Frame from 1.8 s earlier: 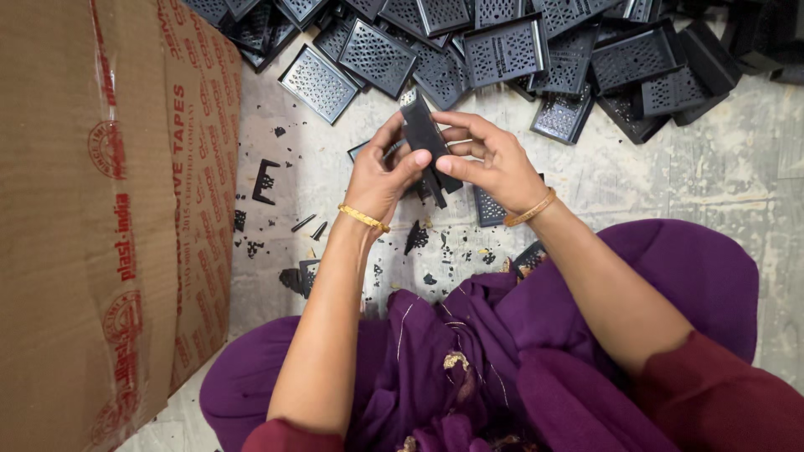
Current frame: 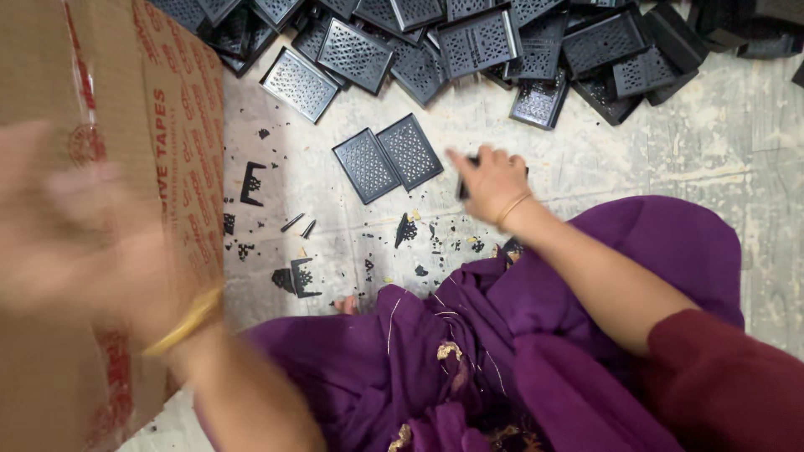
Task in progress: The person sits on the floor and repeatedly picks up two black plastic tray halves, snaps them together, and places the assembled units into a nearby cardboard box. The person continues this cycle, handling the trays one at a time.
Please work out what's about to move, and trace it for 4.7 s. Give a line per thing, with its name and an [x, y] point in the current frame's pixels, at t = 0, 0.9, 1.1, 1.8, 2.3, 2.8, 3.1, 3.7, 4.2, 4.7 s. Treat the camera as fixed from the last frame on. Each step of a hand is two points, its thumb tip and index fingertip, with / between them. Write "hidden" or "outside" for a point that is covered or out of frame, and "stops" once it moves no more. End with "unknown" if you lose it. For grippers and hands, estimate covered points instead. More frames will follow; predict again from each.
black plastic tray half: [484, 178] [411, 125] [409, 124] [402, 135] [401, 138] [398, 132] [164, 48] hidden hidden hidden
black perforated tray lid: [367, 166] [396, 139] [398, 158] [392, 136] [393, 138] [391, 133] [162, 62] hidden hidden hidden
black plastic tray half: [479, 44] [479, 44] [479, 44] [479, 44] [479, 44] [479, 44] [479, 44] [576, 10] [595, 28] [467, 91]
left hand: [189, 158]/[152, 139] [392, 139]/[377, 115] [394, 138]/[377, 109] [390, 137]/[373, 96] [377, 126]/[375, 101] [367, 122]/[381, 108] [167, 66]/outside [320, 16]/outside [414, 97]/[397, 41] [346, 147]/[344, 113]
right hand: [468, 195]/[455, 146] [413, 167]/[419, 113] [412, 168]/[419, 109] [430, 163]/[411, 121] [414, 181]/[407, 119] [425, 166]/[418, 117] [454, 122]/[458, 64] [533, 71]/[564, 69] [613, 52]/outside [505, 93]/[487, 71]

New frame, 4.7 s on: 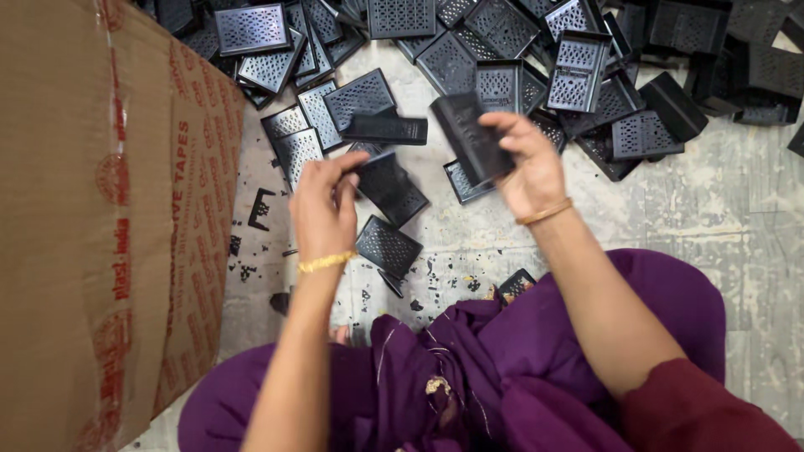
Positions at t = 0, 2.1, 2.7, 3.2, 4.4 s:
black perforated tray lid: hidden [353, 172] [351, 163] [373, 141] [326, 173]
black plastic tray half: hidden [401, 192] [431, 187] [441, 166] hidden
right hand: [508, 141]/[491, 120] [439, 200]/[439, 150] [439, 221]/[444, 165] [459, 180]/[443, 154] [572, 60]/[588, 43]

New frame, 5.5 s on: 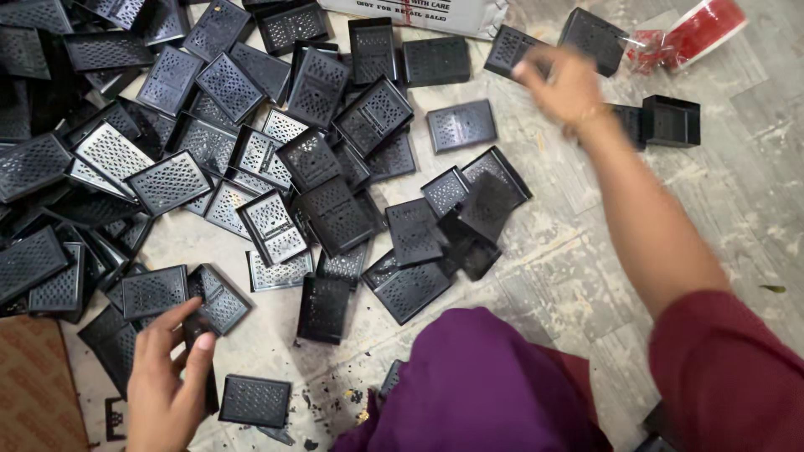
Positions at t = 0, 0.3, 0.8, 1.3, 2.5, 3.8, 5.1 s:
black perforated tray lid: [199, 358] [196, 365] [190, 385] [150, 349] [155, 379] [280, 358] hidden
black plastic tray half: hidden hidden hidden hidden [367, 329] [301, 337] hidden
black plastic tray half: [515, 54] [508, 60] [440, 159] hidden hidden hidden hidden
black plastic tray half: [593, 40] [559, 32] [468, 117] hidden hidden hidden hidden
black plastic tray half: [624, 126] [624, 126] [597, 124] [487, 216] [495, 224] stops
black plastic tray half: [672, 122] [672, 122] [678, 130] [556, 176] [547, 184] stops
black plastic tray half: hidden hidden hidden hidden hidden [324, 301] [343, 284]
left hand: [209, 340]/[194, 306] [203, 337]/[186, 299] [197, 337]/[175, 293] [199, 333]/[79, 268] [148, 357]/[131, 333] [277, 345]/[262, 307] unknown
right hand: [513, 90]/[525, 71] [501, 82]/[520, 48] [574, 126]/[600, 95] [476, 167]/[484, 141] [444, 320]/[428, 276] [307, 373]/[284, 312] [348, 310]/[340, 286]

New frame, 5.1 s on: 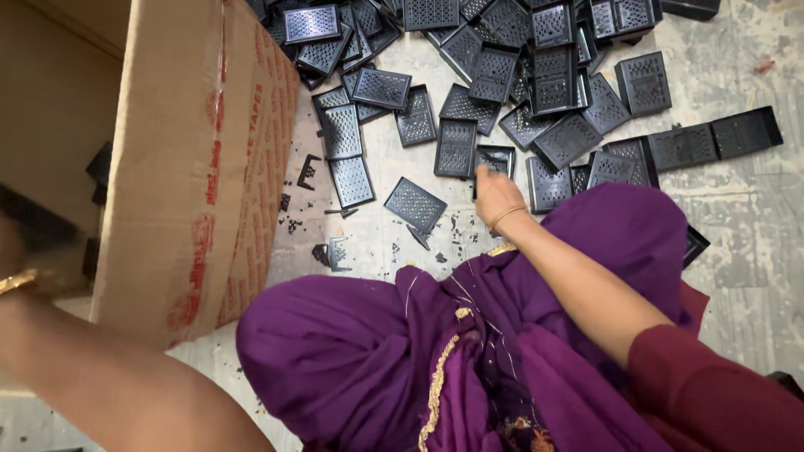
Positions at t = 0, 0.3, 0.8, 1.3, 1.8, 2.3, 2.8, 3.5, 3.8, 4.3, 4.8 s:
black perforated tray lid: [340, 132] [340, 132] [340, 132] [340, 132] [340, 132] [340, 132] [340, 132] [357, 151] [355, 181] hidden hidden
black perforated tray lid: [352, 181] [352, 181] [351, 184] [457, 182] [455, 186] [453, 179] [74, 210] hidden hidden hidden hidden
black plastic tray half: [495, 166] [487, 188] [470, 222] [471, 169] [463, 181] [458, 174] [74, 204] hidden hidden hidden hidden
black plastic tray half: [456, 148] [456, 148] [456, 148] [456, 148] [456, 148] [456, 148] [456, 148] [469, 149] [473, 154] [463, 165] [472, 157]
right hand: [479, 196]/[481, 174] [504, 192]/[497, 175] [488, 239]/[467, 197] [479, 184]/[475, 150] [473, 198]/[464, 162] [461, 200]/[464, 162] [463, 192]/[456, 167] [473, 184]/[481, 158] [475, 183]/[489, 138] [456, 200]/[467, 154] [468, 183]/[485, 142]

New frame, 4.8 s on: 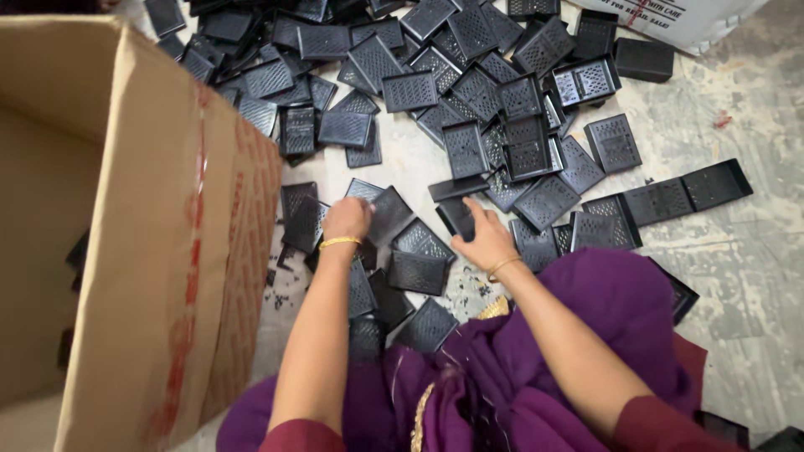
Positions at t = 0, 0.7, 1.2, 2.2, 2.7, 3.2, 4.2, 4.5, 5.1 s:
black plastic tray half: [456, 218] [446, 288] [446, 280] [438, 281] [424, 274] hidden hidden hidden hidden
black perforated tray lid: [387, 216] [419, 241] [440, 257] [431, 255] [421, 250] hidden hidden hidden hidden
black perforated tray lid: hidden [367, 238] [367, 238] [367, 238] [367, 238] [367, 238] [392, 257] [409, 262] [435, 260]
black plastic tray half: [534, 244] [534, 244] [534, 244] [534, 244] [534, 244] [534, 244] [522, 245] [473, 232] [443, 268]
left hand: [370, 206]/[365, 202] [413, 242]/[407, 227] [438, 257]/[434, 229] [433, 252]/[413, 224] [414, 243]/[402, 228] unknown
right hand: [455, 241]/[468, 199] [448, 273]/[454, 221] [458, 264]/[454, 220] [444, 293]/[442, 244] [442, 270]/[446, 245] [435, 277]/[426, 244] [493, 231]/[514, 192] [477, 237]/[485, 206] [455, 271]/[451, 228]

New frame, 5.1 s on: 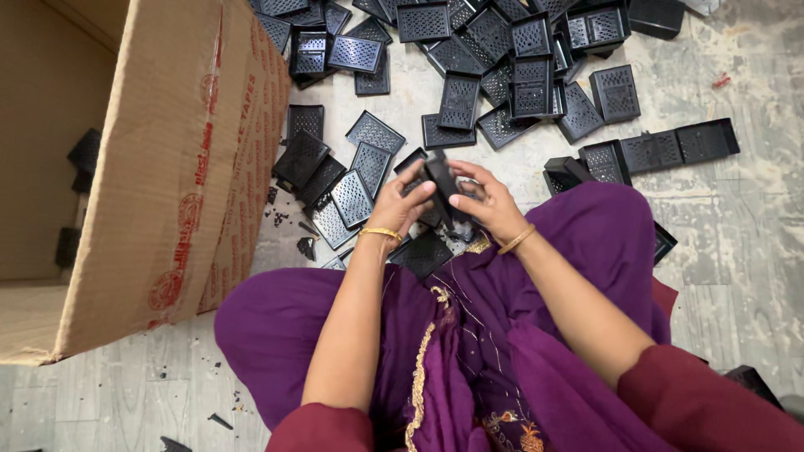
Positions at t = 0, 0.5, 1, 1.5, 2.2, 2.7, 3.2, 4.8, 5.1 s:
black perforated tray lid: [433, 195] [435, 196] [207, 87] hidden hidden hidden hidden hidden hidden
black plastic tray half: [443, 186] [442, 188] [213, 78] hidden hidden hidden hidden hidden hidden
black plastic tray half: [481, 206] [481, 206] [481, 206] [473, 180] [464, 174] [464, 173] [449, 178] hidden hidden
black perforated tray lid: hidden hidden [420, 200] [420, 200] [444, 199] [450, 204] [442, 192] hidden hidden
black plastic tray half: [422, 166] [422, 166] [422, 166] [422, 166] [422, 166] [422, 166] [422, 166] [425, 176] [454, 176]
left hand: [429, 183]/[425, 159] [419, 175]/[424, 172] [260, 112]/[182, 76] [296, 156]/[296, 148] [445, 198]/[442, 166] [448, 198]/[449, 173] [439, 185]/[443, 168] unknown
right hand: [453, 202]/[453, 161] [442, 225]/[444, 173] [463, 196]/[477, 150] [469, 211]/[489, 164] [461, 186]/[457, 150] [462, 185]/[460, 150] [456, 194]/[450, 162] [431, 216]/[430, 187] [454, 183]/[456, 167]

